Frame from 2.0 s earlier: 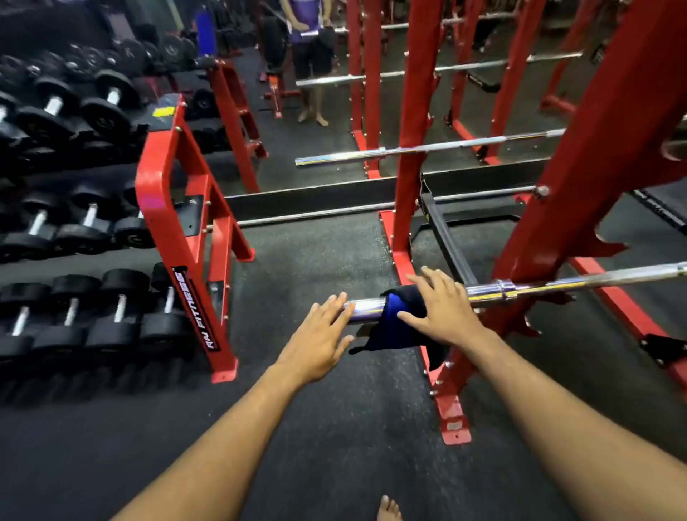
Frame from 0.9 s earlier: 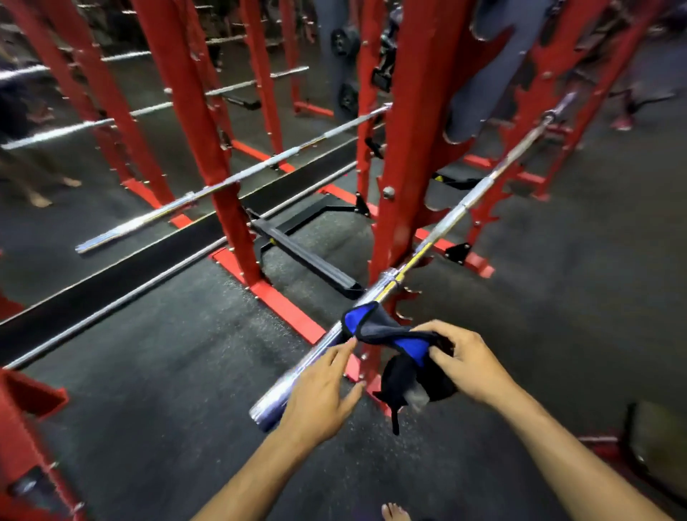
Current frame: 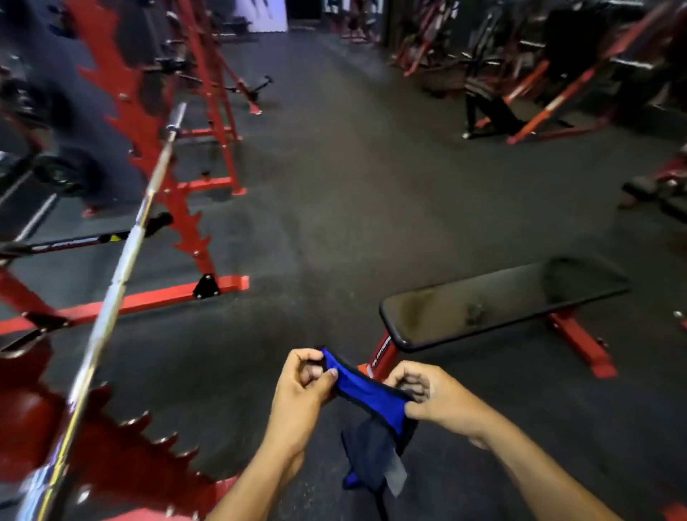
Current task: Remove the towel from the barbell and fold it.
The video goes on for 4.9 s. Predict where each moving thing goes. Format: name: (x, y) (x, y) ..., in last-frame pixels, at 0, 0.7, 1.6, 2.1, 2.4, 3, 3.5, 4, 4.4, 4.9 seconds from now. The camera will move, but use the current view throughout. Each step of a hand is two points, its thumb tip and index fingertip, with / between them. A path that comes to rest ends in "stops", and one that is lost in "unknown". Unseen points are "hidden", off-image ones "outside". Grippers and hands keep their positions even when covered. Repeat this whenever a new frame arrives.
blue and gray towel: (374, 419) (348, 279) (333, 186) (349, 156) (360, 149) (364, 140) (377, 152) (403, 178) (424, 195) (419, 194)
left hand: (333, 375)/(327, 366) (324, 265)/(334, 238) (322, 164)/(326, 163) (344, 142)/(347, 141) (359, 137)/(361, 139) (375, 118)/(375, 120) (391, 127)/(389, 125) (424, 148)/(418, 148) (438, 163)/(433, 165) (431, 172)/(452, 170)
right hand: (405, 414)/(390, 396) (382, 264)/(374, 259) (381, 171)/(371, 170) (372, 146)/(362, 142) (375, 127)/(363, 124) (364, 128)/(371, 129) (387, 134)/(387, 130) (425, 158)/(425, 154) (448, 176)/(447, 170) (453, 162)/(460, 153)

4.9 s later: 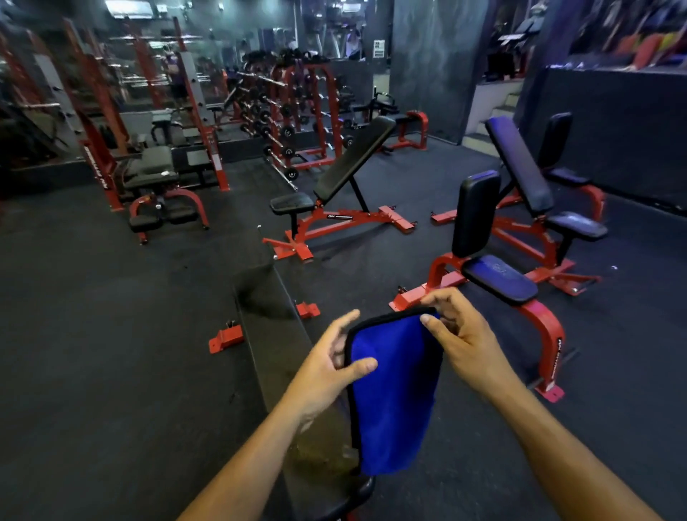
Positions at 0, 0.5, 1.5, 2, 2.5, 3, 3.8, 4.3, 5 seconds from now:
blue and gray towel: (393, 387) (386, 399) (402, 315) (410, 293) (413, 302) (419, 333) (555, 323) (505, 288) (380, 240)
left hand: (374, 358)/(371, 328) (371, 366)/(374, 339) (371, 294)/(384, 269) (371, 254)/(388, 251) (374, 259)/(384, 252) (389, 273)/(413, 277) (530, 276)/(533, 269) (445, 284)/(444, 273) (324, 265)/(311, 265)
right hand: (425, 315)/(423, 300) (424, 365)/(416, 348) (446, 298)/(477, 241) (463, 284)/(456, 261) (480, 273)/(471, 265) (483, 286)/(453, 289) (585, 315)/(581, 303) (522, 271)/(517, 265) (379, 224)/(377, 224)

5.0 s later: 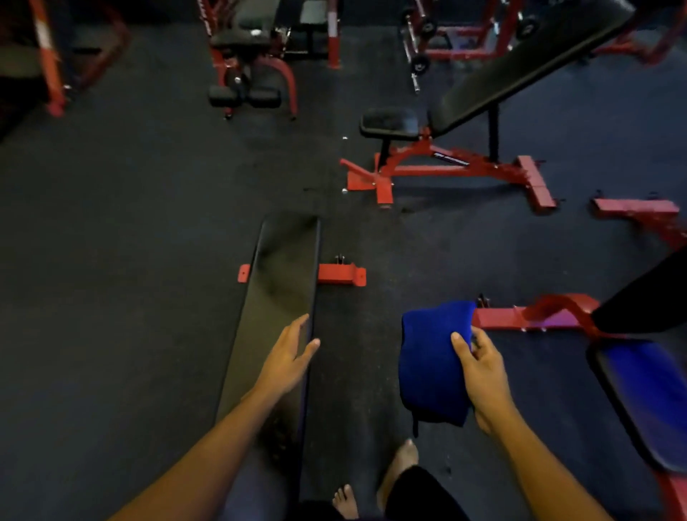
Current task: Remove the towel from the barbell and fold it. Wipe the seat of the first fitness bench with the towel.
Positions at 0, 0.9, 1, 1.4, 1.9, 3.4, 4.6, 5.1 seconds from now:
blue and gray towel: (435, 361) (349, 170) (346, 167) (321, 192) (306, 211) (315, 209) (317, 216) (318, 220)
left hand: (318, 340)/(305, 319) (278, 238)/(258, 234) (280, 229)/(260, 224) (288, 225)/(274, 226) (289, 240)/(275, 234) stops
right hand: (453, 323)/(448, 320) (340, 154)/(343, 157) (335, 152)/(337, 154) (309, 187)/(310, 189) (295, 208)/(293, 209) (304, 208)/(298, 207) (313, 205)/(311, 201) (319, 210)/(315, 206)

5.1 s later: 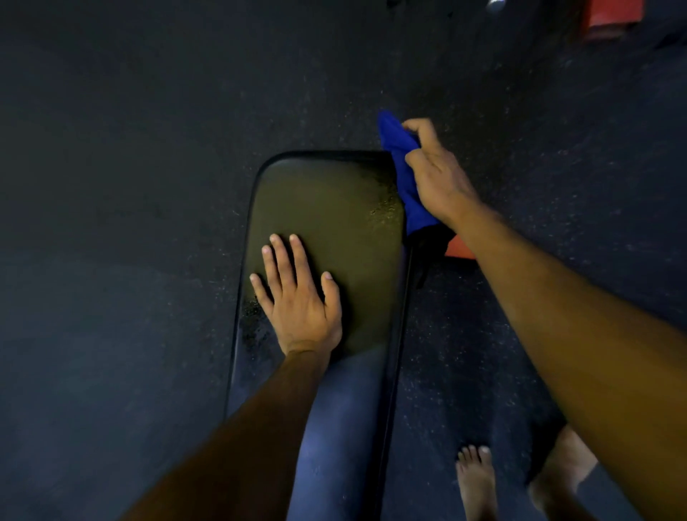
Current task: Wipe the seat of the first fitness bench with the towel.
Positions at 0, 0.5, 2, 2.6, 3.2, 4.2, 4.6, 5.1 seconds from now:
blue and gray towel: (410, 188) (408, 226) (407, 221) (404, 372) (359, 215) (307, 190) (320, 203) (256, 247)
left hand: (321, 275)/(289, 241) (326, 277)/(296, 241) (319, 293)/(299, 244) (300, 314)/(292, 264) (287, 368)/(275, 317) stops
right hand: (413, 154)/(401, 134) (410, 223)/(407, 185) (407, 199)/(413, 166) (409, 354)/(416, 308) (332, 205)/(347, 165) (270, 193)/(266, 157) (295, 206)/(284, 173) (257, 242)/(228, 219)

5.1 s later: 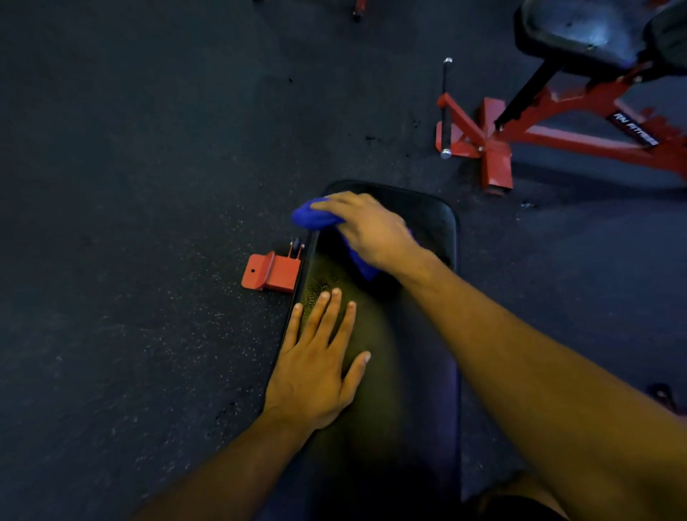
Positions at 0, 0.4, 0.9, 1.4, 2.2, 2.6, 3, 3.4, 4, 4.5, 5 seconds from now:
blue and gray towel: (349, 232) (435, 269) (434, 334) (436, 301) (388, 252) (374, 321) (327, 291) (369, 270) (323, 200) (307, 254) (327, 211)
left hand: (363, 353)/(348, 306) (363, 352)/(348, 305) (356, 351)/(346, 303) (362, 357)/(348, 306) (328, 446)/(302, 380) (323, 443)/(302, 382) (321, 444)/(300, 384) (320, 446)/(301, 385) (317, 444)/(300, 384) stops
right hand: (353, 226)/(330, 203) (414, 270)/(414, 237) (422, 334)/(413, 295) (437, 305)/(417, 273) (366, 249)/(360, 226) (374, 328)/(335, 303) (315, 324)/(284, 301) (346, 282)/(322, 250) (322, 195)/(285, 179) (275, 278)/(290, 268) (297, 231)/(305, 227)

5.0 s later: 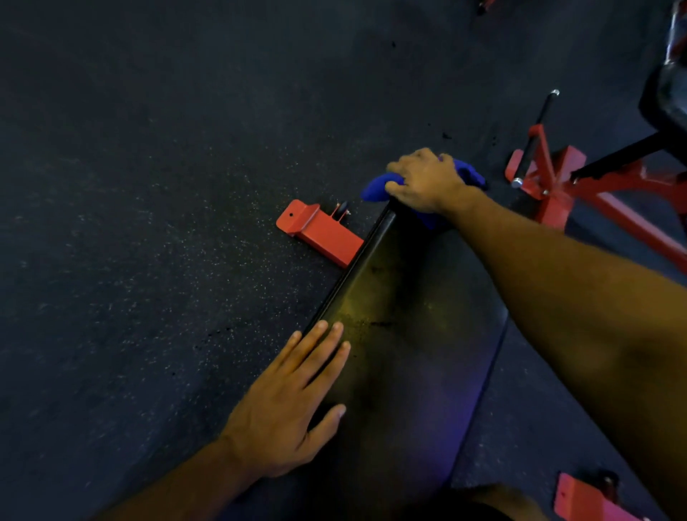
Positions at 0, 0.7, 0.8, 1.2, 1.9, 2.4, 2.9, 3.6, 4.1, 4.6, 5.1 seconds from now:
blue and gray towel: (422, 189) (400, 222) (407, 240) (366, 282) (353, 275) (347, 295) (403, 349) outside (483, 368) (443, 504) (461, 457)
left hand: (341, 403)/(343, 342) (343, 405)/(345, 354) (344, 426)/(348, 378) outside/(332, 448) outside/(329, 451) (323, 518)/(333, 450) outside/(343, 459) (373, 511)/(383, 422) (368, 490)/(382, 417) stops
right hand: (385, 195)/(390, 195) (369, 227)/(367, 200) (381, 243)/(369, 214) (325, 293)/(328, 277) (312, 290)/(325, 281) (304, 312)/(314, 299) (362, 342)/(359, 304) (519, 517)/(527, 481) (496, 355)/(516, 329) (447, 479)/(480, 443) (460, 449)/(477, 405)

